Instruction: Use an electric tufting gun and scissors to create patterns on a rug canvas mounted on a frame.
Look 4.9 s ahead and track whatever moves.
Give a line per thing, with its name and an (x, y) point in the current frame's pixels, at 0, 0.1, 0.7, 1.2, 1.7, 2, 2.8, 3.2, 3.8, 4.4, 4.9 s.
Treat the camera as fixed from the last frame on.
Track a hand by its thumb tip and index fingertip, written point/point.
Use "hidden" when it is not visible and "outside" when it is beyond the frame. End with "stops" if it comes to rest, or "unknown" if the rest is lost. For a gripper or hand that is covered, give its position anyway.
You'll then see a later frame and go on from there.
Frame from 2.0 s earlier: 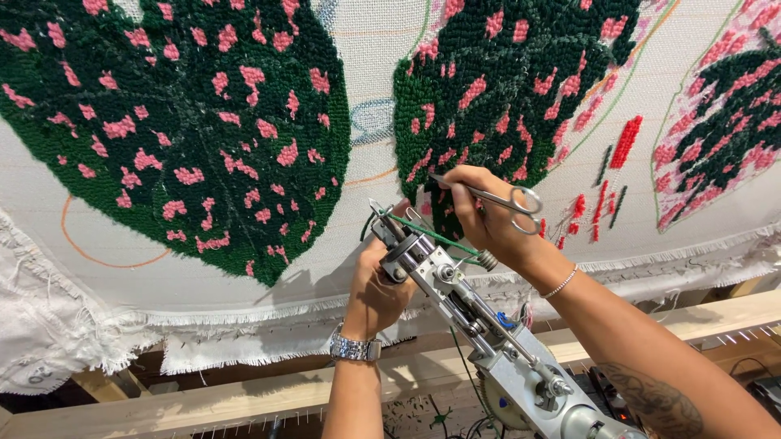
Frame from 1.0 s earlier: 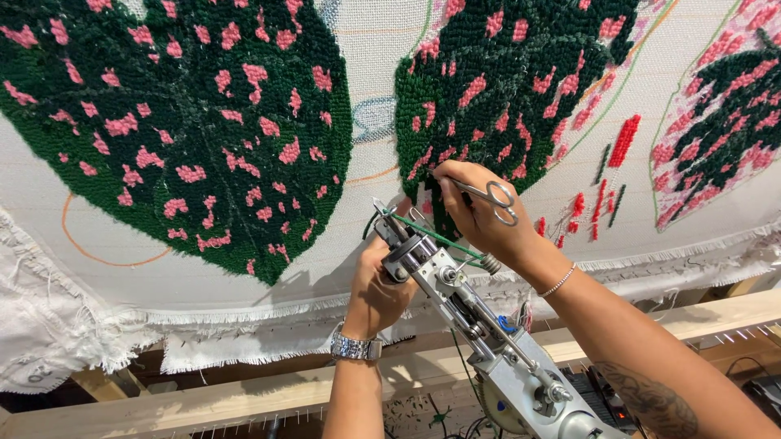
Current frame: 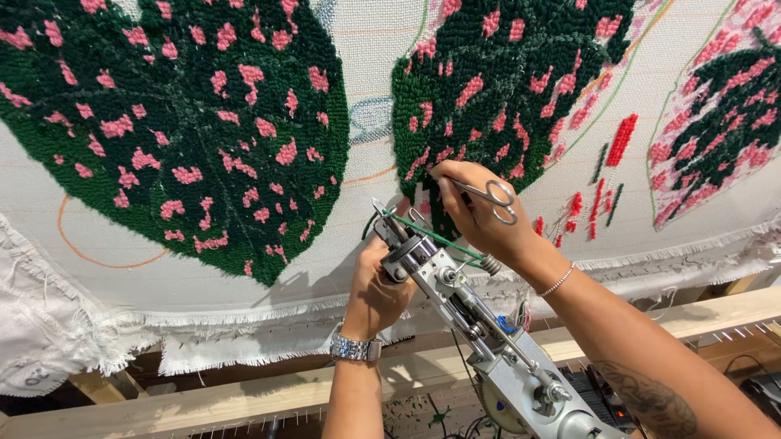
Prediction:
silver and blue electric tufting gun: (500, 351) (500, 351) (501, 352) (503, 353) (503, 353) (502, 354) (493, 359) (480, 369) (493, 365) (529, 287) (538, 270)
small metal scissors: (478, 194) (486, 193) (486, 192) (484, 191) (488, 189) (487, 189) (449, 202) (435, 206) (504, 324) (472, 346) (484, 370)
left hand: (414, 267)/(418, 252) (418, 264)/(420, 243) (426, 262)/(429, 250) (418, 261)/(425, 246) (417, 263)/(425, 254) (414, 269)/(420, 262) (419, 262)/(421, 237) (409, 265)/(406, 223) (394, 262)/(401, 263) (397, 249)/(400, 256) (400, 245)/(403, 240)
right hand: (446, 181)/(439, 169) (452, 183)/(446, 172) (453, 181)/(447, 170) (449, 180)/(442, 171) (454, 180)/(447, 170) (451, 180)/(445, 170) (441, 193)/(443, 184) (425, 200)/(434, 181) (496, 333)/(490, 323) (485, 345)/(481, 333) (507, 339)/(498, 335)

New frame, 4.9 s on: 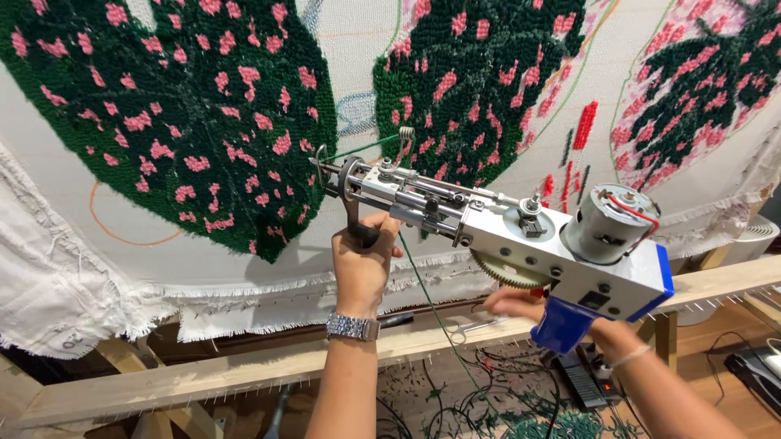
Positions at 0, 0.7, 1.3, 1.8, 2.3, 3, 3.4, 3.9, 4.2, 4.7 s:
silver and blue electric tufting gun: (519, 241) (570, 242) (634, 225) (636, 223) (620, 220) (577, 237) (554, 231) (559, 233) (565, 234) (570, 229)
left hand: (393, 221)/(397, 218) (437, 224)/(438, 227) (489, 250)/(490, 252) (486, 256)/(478, 265) (494, 253)/(478, 264) (482, 234)/(473, 239) (472, 229)/(461, 231) (472, 230)/(457, 217) stops
right hand: (496, 311)/(489, 309) (591, 309)/(579, 302) (670, 302)/(645, 291) (662, 304)/(644, 284) (655, 304)/(636, 284) (591, 323)/(583, 300) (564, 312)/(557, 294) (572, 311)/(562, 300) (591, 309)/(568, 287) (634, 282)/(589, 276)

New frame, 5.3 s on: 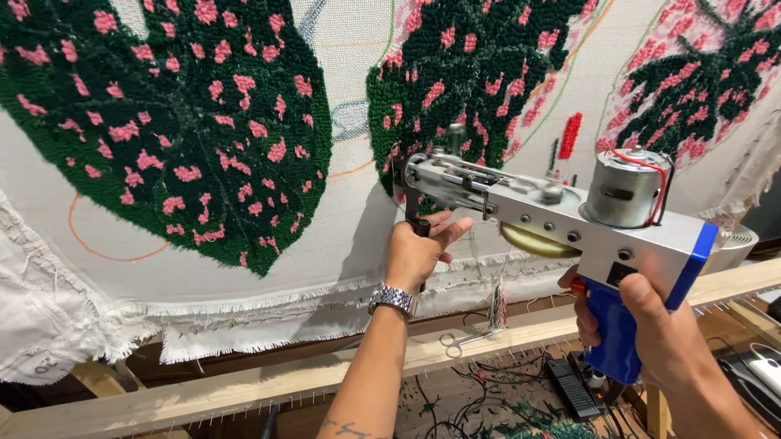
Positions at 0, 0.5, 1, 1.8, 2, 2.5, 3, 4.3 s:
silver and blue electric tufting gun: (561, 228) (583, 220) (613, 215) (655, 198) (668, 200) (643, 217) (635, 222) (584, 258)
left hand: (466, 226)/(450, 216) (468, 227)/(466, 216) (489, 224)/(503, 229) (500, 244)/(490, 233) (430, 223)/(387, 165) (410, 213)/(383, 160) (498, 255)/(494, 238) (481, 265)/(483, 276)
right hand: (634, 278)/(583, 277) (700, 289)/(622, 284) (744, 275)/(628, 269) (770, 258)/(652, 263) outside/(672, 260) outside/(661, 255) outside/(653, 271) (703, 313)/(625, 321)

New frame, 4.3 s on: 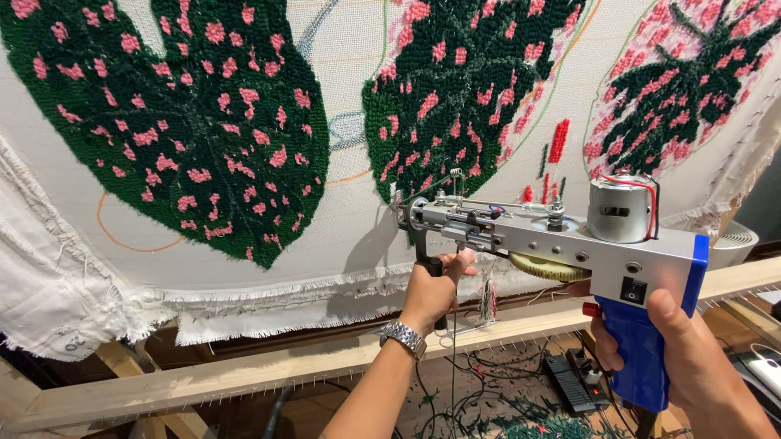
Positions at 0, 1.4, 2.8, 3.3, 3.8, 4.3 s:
silver and blue electric tufting gun: (561, 246) (538, 241) (514, 236) (523, 232) (563, 238) (588, 231)
left hand: (467, 253)/(470, 264) (455, 244)/(458, 259) (437, 232)/(432, 239) (438, 221)/(436, 227) (465, 245)/(465, 228) (476, 247)/(491, 253)
right hand: (664, 295)/(600, 306) (613, 294)/(570, 289) (530, 304)/(528, 307) (540, 297)/(534, 295) (616, 311)/(610, 304) (647, 307)/(623, 302)

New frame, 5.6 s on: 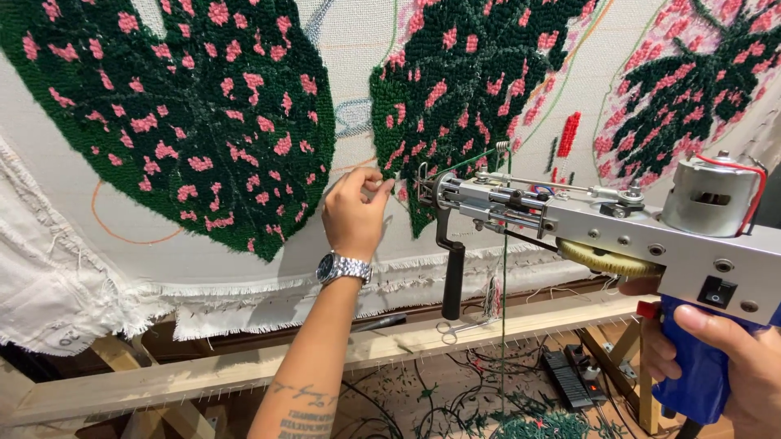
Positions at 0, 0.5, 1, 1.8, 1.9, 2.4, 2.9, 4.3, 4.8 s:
silver and blue electric tufting gun: (616, 234) (620, 233) (622, 247) (621, 239) (621, 240) (625, 239) (622, 238) (586, 245) (576, 247)
left hand: (390, 182)/(377, 179) (475, 257)/(484, 241) (498, 261)/(508, 254) (495, 260)/(508, 262) (495, 261)/(509, 259) (496, 254)/(511, 255) (496, 251)/(509, 257) (492, 266)/(497, 277) (481, 267)/(490, 269)
right hand: (683, 310)/(638, 294) (694, 308)/(631, 291) (671, 322)/(634, 300) (674, 316)/(625, 293) (674, 315)/(627, 295) (676, 319)/(625, 294) (673, 317)/(625, 296) (629, 319)/(601, 298) (618, 318)/(596, 306)

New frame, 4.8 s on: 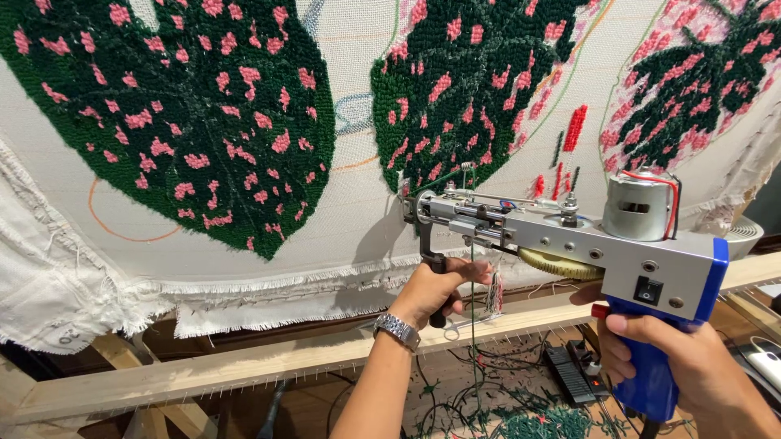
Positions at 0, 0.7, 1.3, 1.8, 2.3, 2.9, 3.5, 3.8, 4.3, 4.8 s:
silver and blue electric tufting gun: (574, 246) (524, 251) (522, 250) (532, 247) (529, 241) (522, 243) (528, 241) (560, 246) (610, 242) (638, 237)
left hand: (476, 267)/(486, 269) (452, 242)/(449, 241) (446, 241)/(448, 241) (451, 233)/(451, 235) (453, 228)/(449, 229) (452, 229)/(443, 222) (450, 222)/(453, 216) (465, 239)/(469, 225) (498, 253)/(503, 234) (504, 260)/(511, 262)
right hand: (616, 320)/(593, 306) (541, 327)/(537, 324) (536, 326)/(522, 317) (548, 325)/(542, 321) (542, 317)/(530, 311) (539, 327)/(529, 303) (544, 324)/(537, 300) (605, 337)/(601, 301) (663, 341)/(649, 313) (697, 338)/(651, 297)

